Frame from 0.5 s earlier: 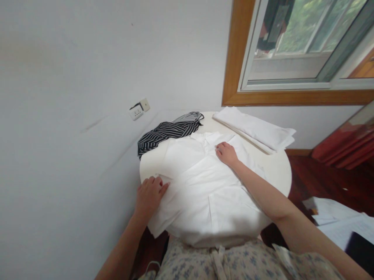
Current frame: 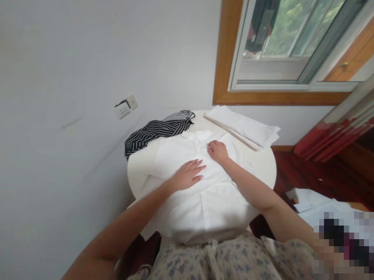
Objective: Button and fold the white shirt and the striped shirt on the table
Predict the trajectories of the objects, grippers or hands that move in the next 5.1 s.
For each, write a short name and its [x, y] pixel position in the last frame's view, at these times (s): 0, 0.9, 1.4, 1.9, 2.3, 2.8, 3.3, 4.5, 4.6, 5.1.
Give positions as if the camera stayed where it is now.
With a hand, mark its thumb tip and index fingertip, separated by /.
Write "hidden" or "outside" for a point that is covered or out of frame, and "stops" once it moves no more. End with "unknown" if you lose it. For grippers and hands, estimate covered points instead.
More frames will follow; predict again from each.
right hand: [209, 147]/[209, 145] [220, 139]/[221, 134] [227, 160]/[227, 151] [229, 154]/[227, 151] [225, 137]/[221, 133] [223, 138]/[221, 135] [221, 131]/[220, 129] [226, 157]/[216, 152] [223, 158]/[212, 153] [225, 155]/[216, 151]

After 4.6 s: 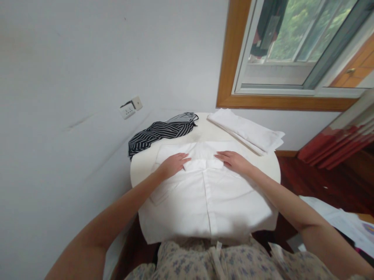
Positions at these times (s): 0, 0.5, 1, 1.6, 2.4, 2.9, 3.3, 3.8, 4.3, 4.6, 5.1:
left hand: [183, 165]/[191, 160] [183, 163]/[192, 156] [185, 175]/[193, 169] [193, 154]/[200, 151] [185, 156]/[182, 148] [170, 153]/[165, 147] [189, 147]/[192, 145] [195, 146]/[192, 147] [194, 144]/[193, 140] [199, 152]/[200, 147] [188, 157]/[187, 149]
right hand: [226, 162]/[215, 156] [229, 159]/[219, 155] [231, 172]/[221, 168] [212, 156]/[207, 154] [220, 150]/[223, 144] [230, 148]/[236, 143] [220, 146]/[218, 145] [210, 145]/[211, 145] [212, 143]/[212, 143] [200, 153]/[199, 149] [213, 150]/[216, 144]

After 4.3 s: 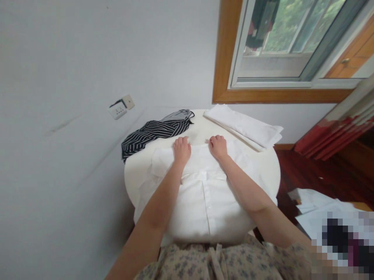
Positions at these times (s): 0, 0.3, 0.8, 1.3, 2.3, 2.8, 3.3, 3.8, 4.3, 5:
white button-up shirt: [203, 191] [203, 193] [204, 195] [204, 195] [204, 193] [198, 177] [198, 175] [200, 178] [198, 178] [199, 166]
left hand: [191, 145]/[190, 140] [196, 152]/[197, 146] [185, 158]/[184, 150] [174, 159]/[172, 151] [161, 162]/[153, 162] [158, 146]/[151, 139] [189, 156]/[189, 148] [188, 170]/[195, 164] [202, 227]/[203, 205] [160, 193]/[169, 188]
right hand: [209, 143]/[209, 142] [198, 154]/[196, 149] [211, 150]/[214, 143] [226, 149]/[228, 142] [239, 146]/[242, 146] [229, 130]/[232, 124] [202, 156]/[202, 147] [216, 165]/[213, 155] [226, 231]/[213, 205] [248, 188]/[234, 181]

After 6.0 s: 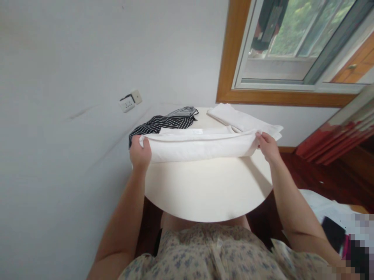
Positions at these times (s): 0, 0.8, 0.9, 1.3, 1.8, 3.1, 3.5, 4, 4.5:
white button-up shirt: [200, 146] [196, 143] [196, 139] [195, 139] [195, 138] [195, 141] stops
left hand: [146, 139]/[144, 137] [156, 133]/[153, 135] [153, 128]/[150, 130] [157, 131]/[153, 132] [182, 131]/[183, 126] [196, 143]/[196, 137] [189, 140]/[186, 135] [185, 136]/[185, 132] [194, 140]/[191, 135]

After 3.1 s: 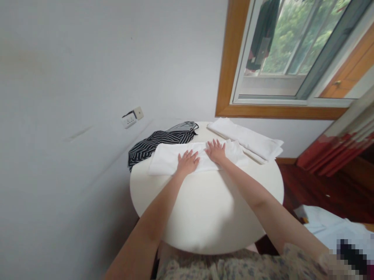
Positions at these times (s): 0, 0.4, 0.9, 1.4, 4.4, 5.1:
white button-up shirt: [197, 157] [197, 157] [196, 157] [198, 157] hidden [248, 138]
left hand: [198, 159]/[197, 153] [191, 156]/[188, 151] [187, 152]/[187, 148] [196, 156]/[193, 151] [205, 148]/[204, 141] [162, 149]/[160, 140]
right hand: [205, 151]/[208, 144] [201, 155]/[201, 150] [201, 155]/[201, 150] [207, 155]/[206, 152] unknown

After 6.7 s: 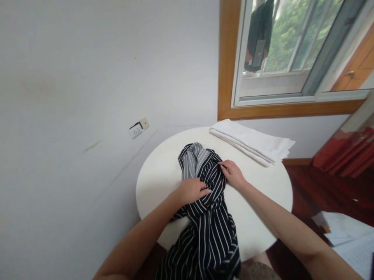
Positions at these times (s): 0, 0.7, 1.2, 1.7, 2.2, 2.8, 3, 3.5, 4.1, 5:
black and white striped shirt: [206, 210] [204, 203] [207, 200] [208, 197] [210, 197] [207, 201] [208, 200] [208, 197] stops
left hand: [210, 189]/[204, 189] [196, 162]/[198, 161] [191, 161]/[193, 160] [194, 164]/[195, 160] [198, 165]/[200, 160] [189, 161]/[191, 156] [185, 160]/[183, 155] [182, 160]/[181, 159] [183, 156]/[184, 162] [182, 154]/[183, 156]
right hand: [222, 167]/[217, 164] [227, 169]/[222, 163] [245, 158]/[243, 157] [247, 160]/[250, 164] [247, 157]/[243, 149] [221, 158]/[223, 161] [212, 152]/[215, 153] [205, 164]/[202, 163] [207, 156]/[207, 153] [204, 157]/[202, 159]

